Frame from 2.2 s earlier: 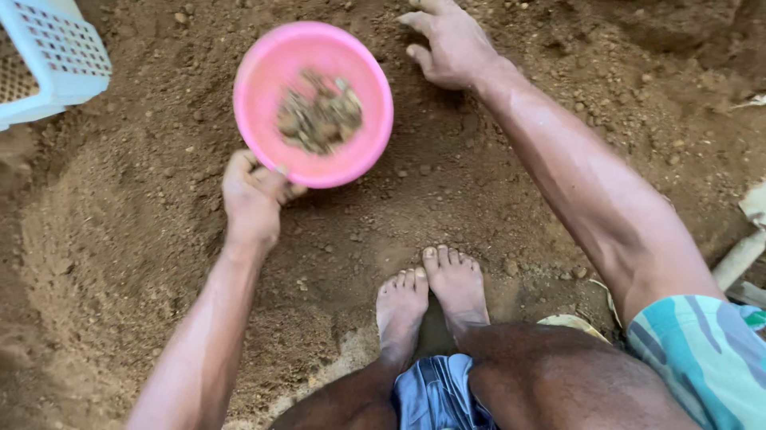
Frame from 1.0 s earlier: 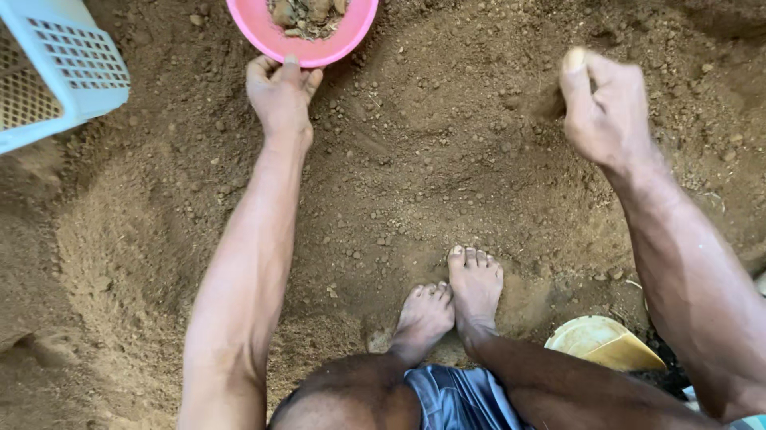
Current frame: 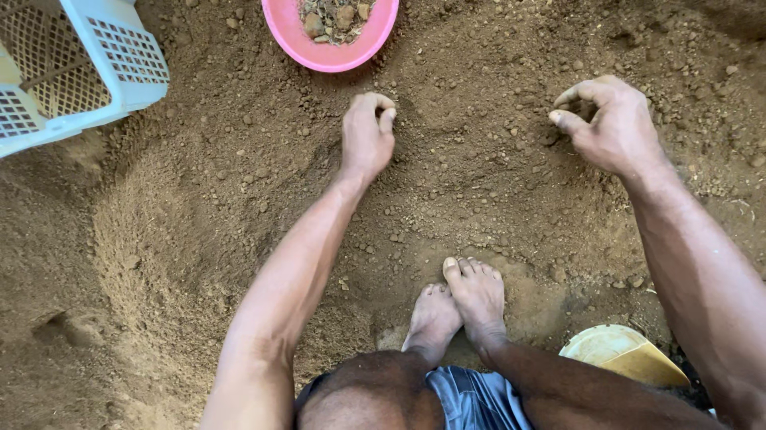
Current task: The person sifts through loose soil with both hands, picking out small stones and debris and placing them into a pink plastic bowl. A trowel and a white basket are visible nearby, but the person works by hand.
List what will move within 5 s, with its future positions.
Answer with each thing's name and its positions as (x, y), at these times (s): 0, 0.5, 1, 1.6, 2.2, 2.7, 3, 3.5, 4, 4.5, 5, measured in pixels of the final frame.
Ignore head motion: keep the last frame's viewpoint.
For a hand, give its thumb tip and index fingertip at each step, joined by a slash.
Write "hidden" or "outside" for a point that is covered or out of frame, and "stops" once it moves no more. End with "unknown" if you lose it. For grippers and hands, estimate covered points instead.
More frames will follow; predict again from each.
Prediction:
left hand: (391, 111)/(391, 109) (391, 108)/(388, 101) (394, 111)/(387, 112) (415, 117)/(415, 117) (345, 48)/(334, 28) (523, 180)/(549, 146) (487, 130)/(504, 124) (445, 124)/(445, 115) (404, 112)/(405, 140) (410, 107)/(413, 104) (494, 122)/(474, 139)
right hand: (554, 117)/(561, 110) (548, 125)/(553, 116) (547, 128)/(551, 119) (544, 114)/(542, 107) (555, 115)/(553, 114) (588, 134)/(585, 132) (576, 160)/(579, 154) (536, 142)/(538, 136) (427, 27)/(403, 1) (437, 220)/(421, 205) (631, 94)/(620, 117)

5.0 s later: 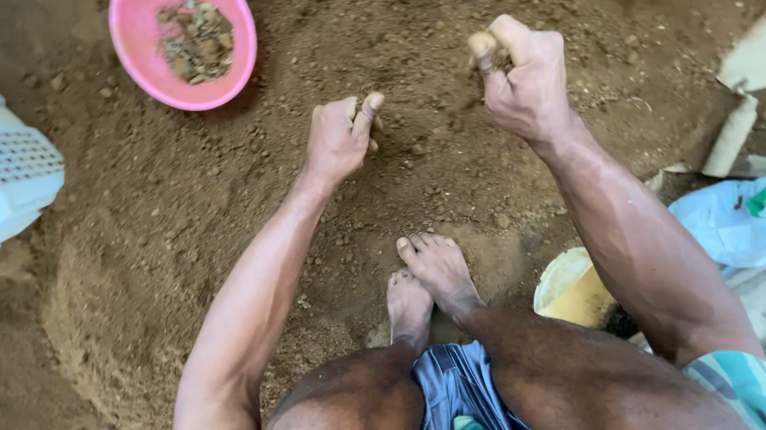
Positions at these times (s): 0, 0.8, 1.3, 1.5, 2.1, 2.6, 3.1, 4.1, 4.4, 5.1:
left hand: (380, 103)/(372, 124) (421, 221)/(446, 178) (458, 119)/(457, 54) (446, 104)/(463, 61) (387, 112)/(399, 109) (368, 142)/(373, 131) (386, 154)/(389, 146) (378, 160)/(377, 150) (379, 162)/(378, 153) (379, 167)/(378, 157)
right hand: (483, 35)/(484, 61) (459, 219)/(487, 200) (473, 98)/(460, 84) (450, 114)/(453, 87) (572, 23)/(548, 57) (639, 33)/(619, 46) (511, 165)/(518, 157) (509, 89)/(508, 85) (487, 123)/(485, 125) (470, 140)/(472, 140)

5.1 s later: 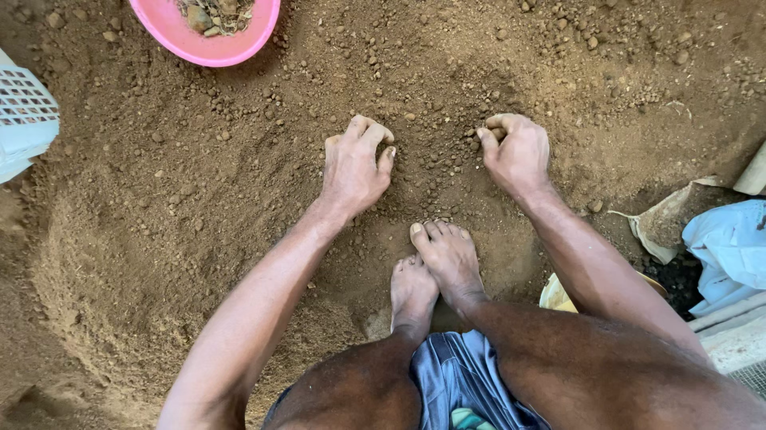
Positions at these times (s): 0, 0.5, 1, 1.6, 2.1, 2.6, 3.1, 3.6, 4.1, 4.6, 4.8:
left hand: (389, 152)/(389, 141) (386, 153)/(386, 144) (382, 155)/(383, 145) (351, 154)/(349, 140) (403, 121)/(422, 105) (362, 123)/(361, 123) (352, 154)/(358, 142) (344, 159)/(344, 150) stops
right hand: (487, 129)/(488, 130) (457, 115)/(454, 116) (441, 118)/(442, 115) outside (454, 158)/(453, 149) (449, 156)/(453, 148) (414, 176)/(411, 172) (393, 176)/(391, 174) (387, 166)/(391, 160) stops

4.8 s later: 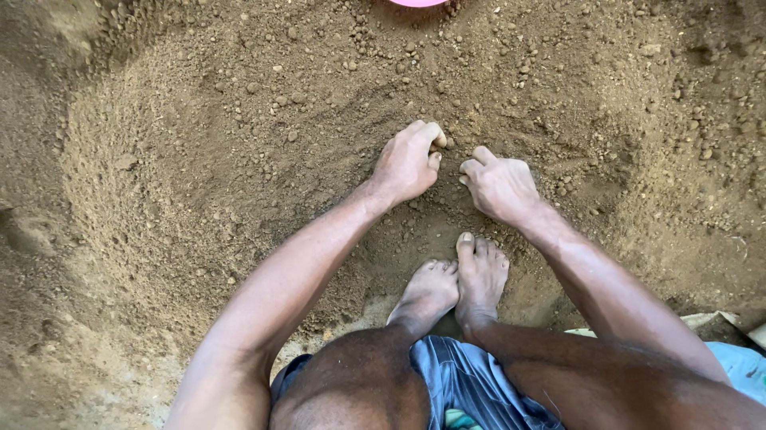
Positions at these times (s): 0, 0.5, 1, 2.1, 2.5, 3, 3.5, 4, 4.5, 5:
left hand: (435, 157)/(440, 145) (430, 157)/(437, 145) (424, 153)/(429, 139) (522, 162)/(532, 162) (559, 82)/(555, 12) (499, 152)/(529, 156) (537, 60)/(535, 40) (510, 83)/(497, 88) (568, 218)/(607, 134) (481, 141)/(509, 139)
right hand: (465, 176)/(470, 174) (468, 198)/(469, 186) (460, 159)/(465, 158) (643, 166)/(627, 143) outside/(754, 130) (663, 149)/(639, 161) (589, 73)/(626, 14) (553, 186)/(532, 159) (718, 152)/(714, 153) (660, 164)/(657, 138)

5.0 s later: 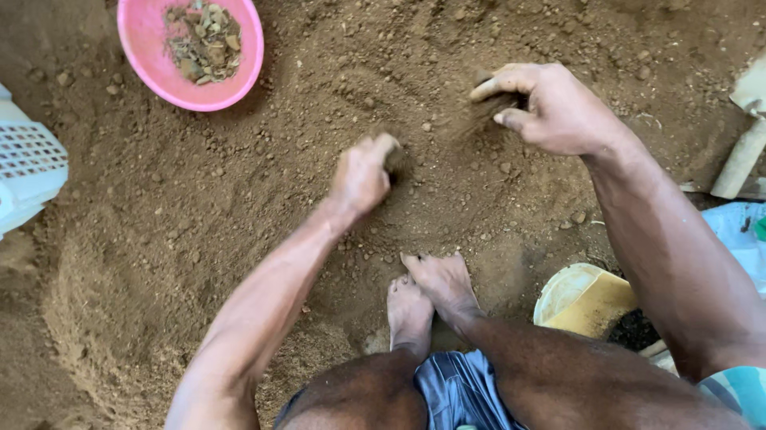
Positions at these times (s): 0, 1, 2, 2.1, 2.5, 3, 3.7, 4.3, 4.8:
left hand: (374, 163)/(395, 148) (354, 126)/(357, 137) (306, 182)/(306, 150) (303, 181)/(302, 149) (287, 167)/(288, 146) (276, 163)/(272, 146) (284, 165)/(281, 144) (282, 175)/(279, 148) (275, 171)/(277, 152)
right hand: (499, 114)/(480, 97) (454, 99)/(453, 91) (279, 30)/(237, 32) (276, 25)/(247, 17) (371, 126)/(361, 128) (365, 38)/(361, 32) (350, 17)/(353, 14) (321, 59)/(323, 55) (250, 72)/(233, 62)

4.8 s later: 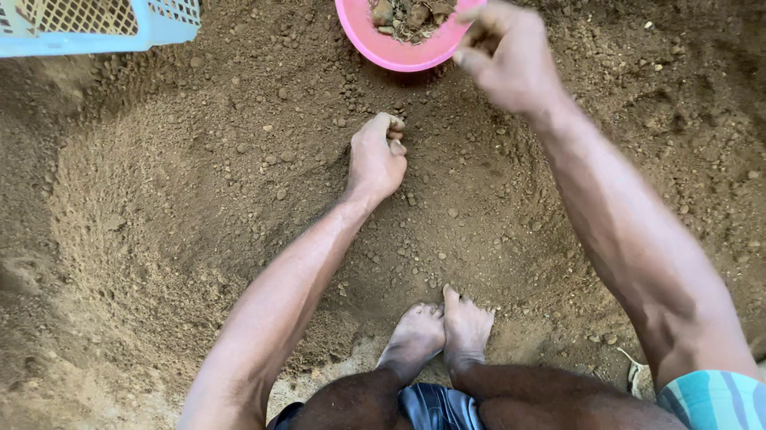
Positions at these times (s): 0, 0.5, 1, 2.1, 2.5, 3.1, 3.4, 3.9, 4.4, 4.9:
left hand: (389, 149)/(401, 133) (399, 136)/(397, 136) (469, 149)/(454, 97) (520, 172)/(507, 178) (486, 173)/(489, 174) (502, 184)/(496, 183) (502, 169)/(485, 173) (510, 189)/(511, 175) (519, 195)/(523, 181) (521, 197)/(525, 183)
right hand: (459, 58)/(453, 40) (429, 137)/(426, 135) (532, 66)/(552, 32) (459, 313)/(457, 298) (462, 311)/(458, 294) (520, 222)/(513, 212) (464, 309)/(462, 292) (584, 205)/(578, 215) (574, 271)/(576, 265) (559, 278)/(561, 274)

